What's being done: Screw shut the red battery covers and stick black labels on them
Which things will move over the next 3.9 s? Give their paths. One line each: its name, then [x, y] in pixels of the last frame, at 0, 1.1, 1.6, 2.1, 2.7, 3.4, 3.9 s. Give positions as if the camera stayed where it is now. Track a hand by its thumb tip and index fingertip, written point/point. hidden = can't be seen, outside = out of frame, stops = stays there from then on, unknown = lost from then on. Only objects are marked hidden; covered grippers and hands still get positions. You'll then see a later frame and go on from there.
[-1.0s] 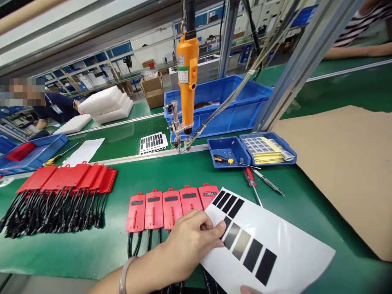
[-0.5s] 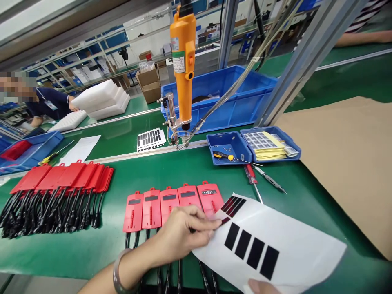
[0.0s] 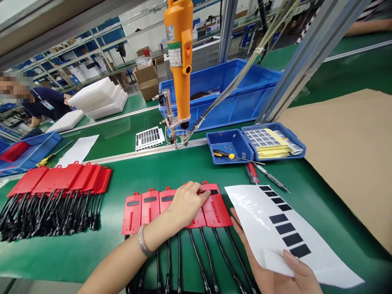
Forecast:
white sheet of black labels: [285, 233] hidden [287, 231] [191, 190] [145, 140] stops
black label: [210, 192] [211, 192] [211, 192] [209, 192] [207, 191] [201, 192] [216, 195]
red battery case with cables: [132, 214] [132, 214] [132, 214] [129, 211] [126, 207] [121, 221] [121, 221]
red battery case with cables: [150, 207] [150, 207] [150, 207] [134, 217] [147, 214] [136, 213] [136, 213]
red battery case with cables: [196, 216] [196, 216] [196, 216] [196, 216] [196, 216] [196, 216] [187, 203]
red battery case with cables: [215, 207] [215, 207] [215, 207] [212, 206] [210, 205] [204, 210] [219, 210]
left hand: [203, 195]/[206, 192] [203, 195]/[207, 191] [200, 194]/[209, 192] [129, 203]/[135, 190] [139, 217]/[148, 200] [197, 190]/[197, 174] [183, 211]/[179, 179]

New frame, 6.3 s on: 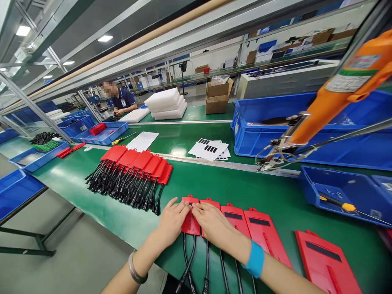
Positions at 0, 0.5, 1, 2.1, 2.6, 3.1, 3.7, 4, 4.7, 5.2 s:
black label: [323, 251] [316, 247] [295, 238] hidden hidden hidden hidden hidden hidden hidden
red battery case with cables: hidden [190, 213] [204, 208] hidden hidden [255, 233] outside [216, 215] [194, 219] [176, 218]
red battery case with cables: [191, 217] [211, 219] [217, 215] hidden hidden [257, 237] hidden hidden hidden hidden
red battery case with cables: [210, 209] [210, 209] [210, 209] [210, 209] [210, 209] [210, 209] [210, 209] [210, 209] [210, 209] [214, 217]
red battery case with cables: [328, 265] [321, 265] [297, 252] hidden hidden hidden hidden hidden hidden hidden
left hand: [181, 213]/[193, 208] [197, 234]/[196, 213] [204, 219]/[202, 201] unknown
right hand: [203, 220]/[191, 215] [289, 269]/[290, 239] [290, 262]/[275, 225] unknown

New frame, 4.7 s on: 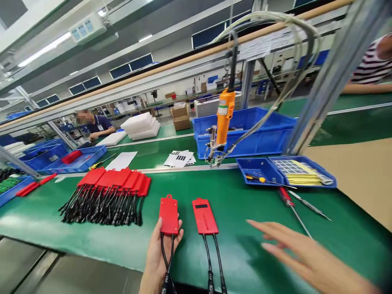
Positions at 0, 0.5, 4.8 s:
red battery case with cables: [169, 216] [156, 219] hidden
red battery case with cables: [205, 216] [184, 210] hidden
left hand: [164, 219]/[168, 212] [149, 222]/[162, 218] [125, 185]/[120, 178]

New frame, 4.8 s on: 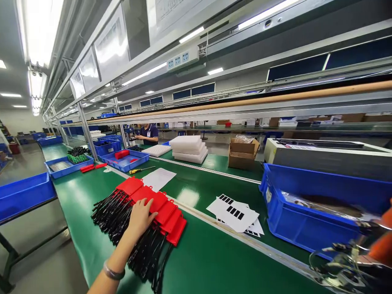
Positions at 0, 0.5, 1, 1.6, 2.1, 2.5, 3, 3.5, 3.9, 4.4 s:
red battery case with cables: [156, 203] [166, 202] outside outside outside outside outside outside outside outside
orange electric screwdriver: [385, 241] [385, 241] outside [384, 226] [374, 227] outside outside outside outside outside
left hand: [155, 210]/[153, 200] [165, 212]/[164, 201] outside outside outside outside outside outside outside outside

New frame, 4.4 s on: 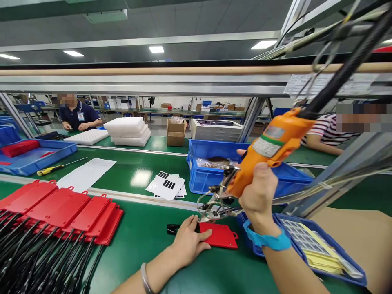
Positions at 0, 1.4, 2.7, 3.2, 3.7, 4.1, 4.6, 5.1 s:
red battery case with cables: [217, 236] [206, 221] [189, 201] stops
red battery case with cables: [92, 212] [92, 212] [92, 212] [82, 221] [138, 210] [207, 234] stops
orange electric screwdriver: [265, 153] [280, 168] hidden hidden [274, 169] [259, 177] [255, 182] [303, 162]
left hand: [211, 247]/[212, 230] [206, 242]/[202, 228] [180, 209]/[182, 197] [103, 219]/[90, 205] [133, 216]/[133, 202] [199, 247]/[198, 235] [199, 248]/[199, 239] [197, 246]/[202, 231]
right hand: [262, 159]/[238, 153] [271, 177]/[244, 179] unknown

